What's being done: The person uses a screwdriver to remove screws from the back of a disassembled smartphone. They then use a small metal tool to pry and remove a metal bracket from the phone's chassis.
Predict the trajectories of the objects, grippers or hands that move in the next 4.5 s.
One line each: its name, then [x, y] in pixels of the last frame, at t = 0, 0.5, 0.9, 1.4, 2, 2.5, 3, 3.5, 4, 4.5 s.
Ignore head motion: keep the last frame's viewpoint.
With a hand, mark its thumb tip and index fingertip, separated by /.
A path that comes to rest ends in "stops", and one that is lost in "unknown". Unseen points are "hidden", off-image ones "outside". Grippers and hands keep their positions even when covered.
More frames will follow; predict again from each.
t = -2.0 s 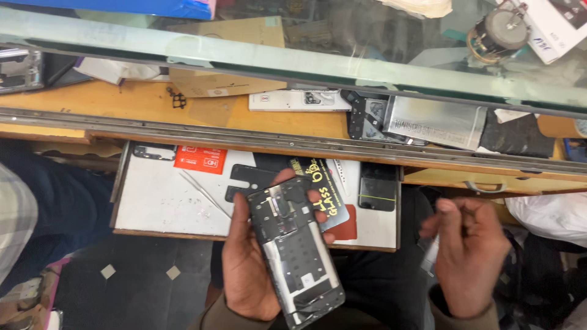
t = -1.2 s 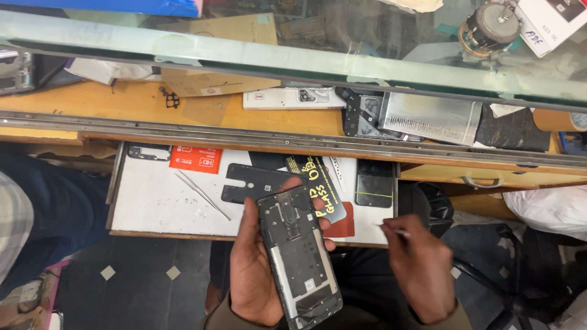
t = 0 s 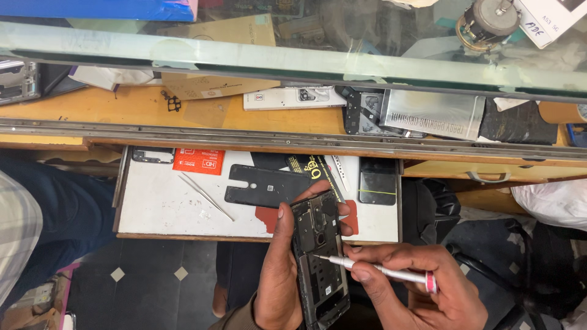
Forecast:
black smartphone with back cover removed: [320, 260] [318, 261] [318, 261] [320, 260] [315, 252] [303, 232] [310, 218] [306, 214] [310, 210] [318, 199]
silver precision screwdriver with pink cap: [378, 270] [374, 260] [375, 253] [374, 254] [361, 267] hidden hidden hidden hidden hidden
left hand: [278, 206]/[326, 186] [281, 205]/[325, 186] [283, 205]/[325, 187] [282, 202]/[326, 187] [258, 198]/[309, 181] [261, 186]/[306, 174] [259, 185]/[301, 171] [268, 181]/[303, 170] [267, 182]/[297, 172] [265, 175]/[296, 167]
right hand: [368, 263]/[387, 258] [357, 260]/[382, 241] [362, 252]/[386, 235] [364, 253]/[384, 237] [348, 264]/[338, 250] [333, 274]/[310, 224] [335, 250]/[313, 209] [330, 246]/[313, 209] [333, 238]/[315, 205] [331, 233]/[326, 199]

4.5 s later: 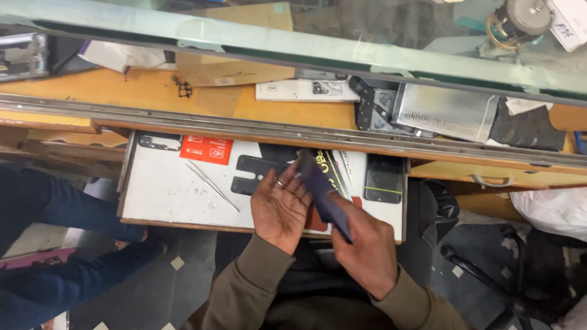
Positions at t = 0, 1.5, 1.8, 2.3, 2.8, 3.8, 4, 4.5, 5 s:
black smartphone with back cover removed: [324, 194] [347, 196] [306, 221] [322, 200] [311, 208] [329, 243] [325, 246] [327, 260] [333, 269]
silver precision screwdriver with pink cap: hidden [373, 230] hidden hidden hidden [371, 255] [413, 263] [478, 270] [438, 259]
left hand: [270, 169]/[301, 161] [282, 182]/[281, 154] [255, 175]/[302, 164] [255, 173]/[296, 163] [261, 173]/[303, 164] [268, 189]/[334, 168] [265, 190]/[331, 171] [267, 201]/[343, 183] [274, 205]/[352, 191]
right hand: [335, 228]/[332, 194] [350, 225]/[351, 192] [327, 252]/[316, 219] [334, 239]/[326, 205] [330, 245]/[322, 209] [353, 264]/[341, 228] [401, 224]/[398, 226] [562, 249]/[517, 244] [456, 258]/[442, 253]

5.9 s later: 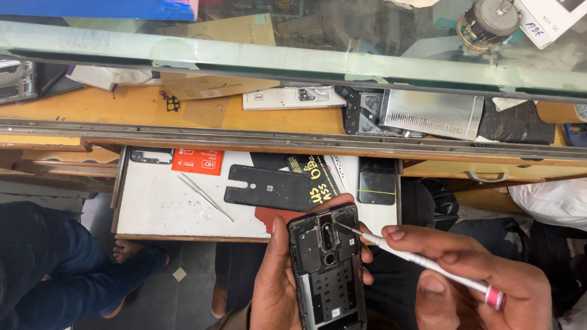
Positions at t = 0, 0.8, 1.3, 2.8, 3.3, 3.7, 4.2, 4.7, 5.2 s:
black smartphone with back cover removed: [328, 277] [331, 276] [331, 276] [319, 263] [315, 261] [314, 262] [328, 241] [339, 210] [314, 227]
silver precision screwdriver with pink cap: [420, 260] [420, 255] [415, 245] [392, 250] [417, 247] [420, 247] [377, 281] [349, 276] [323, 278]
left hand: [273, 216]/[345, 200] [281, 224]/[346, 205] [286, 223]/[345, 209] [268, 213]/[326, 191] [265, 208]/[324, 188] [256, 203]/[321, 187] [270, 197]/[321, 190] [274, 184]/[317, 176] [275, 189]/[321, 183]
right hand: [436, 264]/[439, 247] [397, 246]/[452, 232] [390, 238]/[446, 216] [374, 253]/[406, 236] [397, 240]/[442, 223] [394, 237]/[388, 220] [336, 274]/[337, 230] [340, 252]/[329, 215] [330, 273]/[310, 224]

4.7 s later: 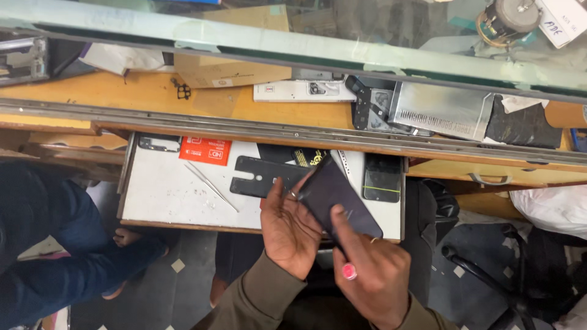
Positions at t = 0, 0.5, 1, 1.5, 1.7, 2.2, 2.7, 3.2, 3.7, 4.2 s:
black smartphone with back cover removed: [341, 206] [315, 223] [313, 225] [330, 229] [334, 237] [339, 263] [337, 240] [321, 278] [313, 274] [317, 270]
silver precision screwdriver with pink cap: [349, 272] [323, 274] [340, 278] [385, 268] [391, 255] [391, 210] [394, 237] [373, 254] [459, 220] [406, 220]
left hand: [276, 178]/[320, 171] [277, 183]/[324, 178] [262, 180]/[312, 184] [268, 180]/[309, 185] [296, 199]/[321, 200] [327, 256]/[324, 232] [327, 260]/[319, 231] [281, 214]/[347, 216] [271, 217]/[336, 222] [274, 218]/[338, 222]
right hand: [340, 249]/[331, 211] [330, 269]/[311, 219] [321, 261]/[336, 237] [335, 251]/[345, 242] [348, 250]/[350, 245] [364, 216]/[359, 223] [351, 236]/[347, 225] [340, 255]/[341, 231] [445, 202]/[443, 213] [407, 212]/[410, 212]

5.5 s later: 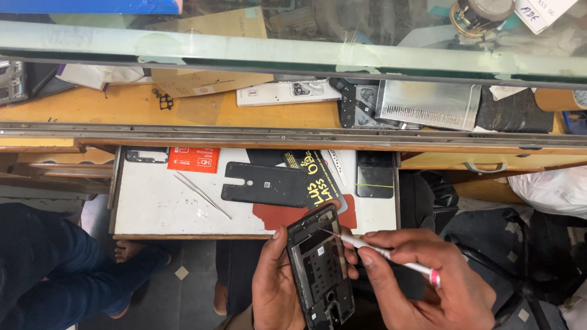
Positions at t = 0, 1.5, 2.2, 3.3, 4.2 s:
black smartphone with back cover removed: [320, 270] [312, 266] stops
silver precision screwdriver with pink cap: [382, 254] [365, 221] [356, 220] [362, 214] [366, 221]
left hand: [275, 231]/[331, 218] [264, 219]/[327, 216] stops
right hand: [369, 245]/[397, 249] [351, 226]/[376, 210] [345, 233]/[369, 207] [350, 213]/[368, 190] [357, 218]/[376, 202]

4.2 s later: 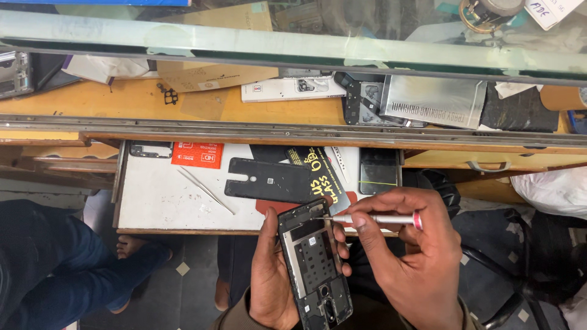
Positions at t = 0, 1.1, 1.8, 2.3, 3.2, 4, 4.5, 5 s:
black smartphone with back cover removed: [315, 266] [299, 263] [289, 238] [285, 245] [305, 264] stops
silver precision screwdriver with pink cap: [371, 219] [368, 214] [327, 185] [354, 195] [340, 227] [336, 228] [339, 223] [335, 226]
left hand: [268, 211]/[330, 214] [249, 213]/[308, 195] [243, 192]/[300, 181] [239, 198]/[292, 183] [264, 214]/[320, 214] [265, 215]/[314, 203] [270, 215]/[321, 205] [267, 215]/[320, 207]
right hand: [361, 216]/[381, 200] [359, 212]/[379, 193] [319, 186]/[328, 171] [337, 194]/[353, 179] [330, 227]/[346, 214] [328, 231]/[338, 230] [332, 228]/[347, 222] [336, 234]/[345, 224]

